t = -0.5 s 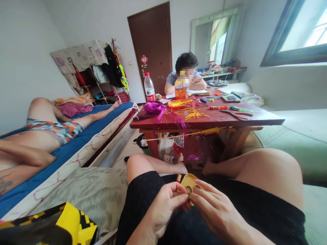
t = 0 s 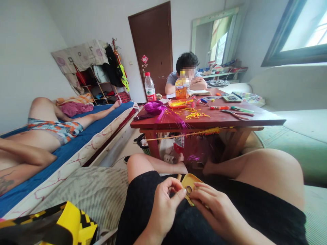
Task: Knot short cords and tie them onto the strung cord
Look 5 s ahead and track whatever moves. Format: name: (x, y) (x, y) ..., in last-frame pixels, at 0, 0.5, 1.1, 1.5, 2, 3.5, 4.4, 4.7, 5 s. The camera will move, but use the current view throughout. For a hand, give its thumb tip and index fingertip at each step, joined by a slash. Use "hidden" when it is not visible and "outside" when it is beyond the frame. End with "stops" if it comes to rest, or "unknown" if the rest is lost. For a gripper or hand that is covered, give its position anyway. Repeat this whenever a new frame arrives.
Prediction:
short yellow cord: hidden hidden hidden (190, 187) (189, 193) (188, 201) (191, 199) (190, 200) (189, 202)
left hand: (187, 189)/(184, 193) (190, 193)/(192, 206) (188, 188)/(192, 200) (196, 211)/(198, 220) (198, 204)/(202, 205) (185, 196)/(185, 211) (201, 212)/(202, 224) (200, 220)/(201, 232) (195, 216)/(196, 224)
right hand: (194, 197)/(189, 204) (194, 197)/(191, 206) (191, 193)/(189, 201) (190, 192)/(191, 198) (190, 197)/(188, 199) (185, 198)/(188, 210) (191, 201)/(192, 208) (191, 204)/(191, 210) (189, 202)/(190, 211)

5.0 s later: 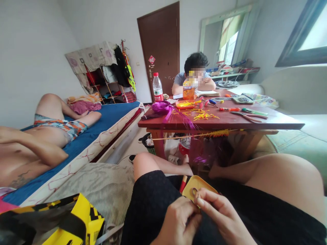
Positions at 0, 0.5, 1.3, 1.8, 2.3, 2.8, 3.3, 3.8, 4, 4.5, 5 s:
short yellow cord: (197, 201) (194, 203) (198, 202) (199, 204) (202, 205) (203, 205) (200, 200) (203, 209) (200, 206) (199, 202) (201, 201)
left hand: (203, 216)/(204, 224) (192, 194)/(195, 208) (195, 197)/(198, 211) (198, 203)/(199, 213) (198, 206)/(197, 219) (204, 204)/(196, 214) (202, 199)/(199, 215) (201, 209)/(202, 224) (202, 200)/(196, 215) (201, 202)/(199, 218) (200, 197)/(201, 214)
right hand: (197, 202)/(198, 211) (202, 203)/(192, 208) (201, 205)/(202, 216) (208, 208)/(200, 209) (201, 213)/(209, 220) (210, 216)/(202, 218) (205, 208)/(203, 217) (204, 219)/(208, 225) (203, 212)/(201, 218) (200, 210)/(204, 219) (201, 209)/(206, 219)

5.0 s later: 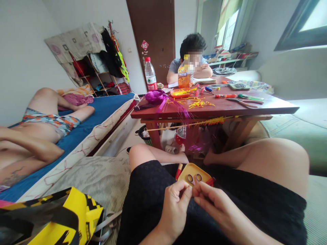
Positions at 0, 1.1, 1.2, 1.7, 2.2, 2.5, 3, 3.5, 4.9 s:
short yellow cord: (193, 188) (196, 195) (196, 197) (194, 198) (196, 196) (200, 204) (186, 180) (191, 185) (181, 185)
left hand: (192, 184)/(193, 200) (195, 192)/(191, 204) (195, 193)/(193, 206) (194, 192)/(191, 207) (197, 201)/(197, 212) (199, 212)/(196, 224) (182, 179)/(180, 191) (188, 184)/(187, 198) (178, 186)/(181, 194)
right hand: (193, 195)/(198, 204) (195, 200)/(200, 206) (195, 200)/(199, 206) (194, 203)/(195, 204) (198, 203)/(198, 205) (201, 210)/(206, 208) (193, 188)/(193, 185) unknown

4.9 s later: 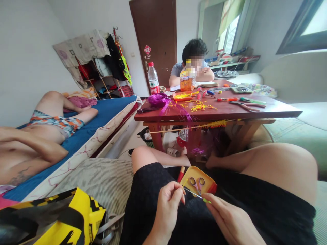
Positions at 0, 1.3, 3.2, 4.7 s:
green-handled hook tool: (202, 199) (228, 181) (216, 224) (209, 212)
short yellow cord: (185, 188) hidden hidden (223, 243)
slim red and tan thread spool: (181, 174) (181, 174) hidden outside
left hand: (182, 188)/(185, 197) (178, 170)/(178, 168) (217, 233)/(210, 238) outside
right hand: (209, 204)/(199, 197) (223, 174)/(220, 180) (204, 224)/(214, 233) (204, 213)/(219, 227)

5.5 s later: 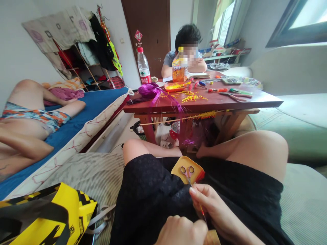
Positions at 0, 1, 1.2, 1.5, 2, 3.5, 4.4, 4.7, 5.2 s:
pink-handled scissors: (188, 173) (188, 173) (188, 173) (188, 173) (188, 173) (199, 173) (190, 191) (198, 175) (201, 169)
green-handled hook tool: (193, 188) (220, 165) (225, 160) (211, 153) (201, 169) (189, 179) (190, 179) (185, 185) (185, 179)
short yellow cord: (202, 210) (238, 158) hidden hidden hidden (174, 184) (175, 187) (179, 185) (185, 181)
slim red and tan thread spool: (212, 238) (168, 148) (174, 158) (173, 159) (171, 164) stops
left hand: (223, 244)/(201, 238) (172, 150)/(170, 148) (178, 153)/(176, 151) (175, 156)/(177, 154) (175, 164)/(177, 170) (168, 165)/(169, 175) (175, 169)/(174, 180) (175, 169)/(175, 181) (180, 173)/(182, 187)
right hand: (190, 186)/(201, 203) (243, 149)/(245, 160) (228, 154)/(228, 162) (208, 158)/(209, 166) (198, 170)/(197, 173) (208, 171)/(206, 172) (192, 197)/(184, 190) (193, 185)/(191, 176) (191, 172)/(193, 168)

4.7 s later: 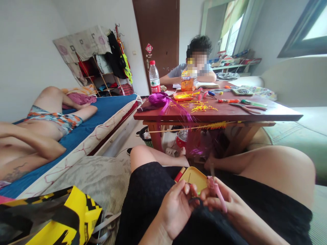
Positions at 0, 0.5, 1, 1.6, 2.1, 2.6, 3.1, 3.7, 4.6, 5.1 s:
pink-handled scissors: (217, 191) (217, 186) (206, 196) (220, 196) (219, 196) (213, 192) (207, 204) (201, 206) (201, 192) (198, 191)
green-handled hook tool: (197, 199) (197, 192) (199, 193) (201, 195) (200, 194) (196, 192) (199, 192) (203, 192) hidden hidden
short yellow cord: (190, 198) (197, 194) (198, 196) (199, 199) (199, 198) (196, 196) (194, 194) (190, 200) (192, 193) (189, 188)
left hand: (186, 180)/(187, 193) (191, 185)/(194, 201) (199, 197)/(201, 210) (196, 203)/(198, 210) (197, 204)/(199, 211) (191, 187)/(193, 197) (181, 179)/(178, 190) (186, 181)/(182, 193) (189, 171)/(192, 172) (188, 171)/(189, 171)
right hand: (206, 200)/(203, 190) (204, 186)/(206, 180) (198, 198)/(204, 191) (203, 195)/(206, 191) (204, 198)/(206, 193) (199, 192)/(203, 191) (197, 212)/(201, 202) (192, 212)/(190, 211) (191, 190)/(203, 204) (190, 188)/(197, 203)

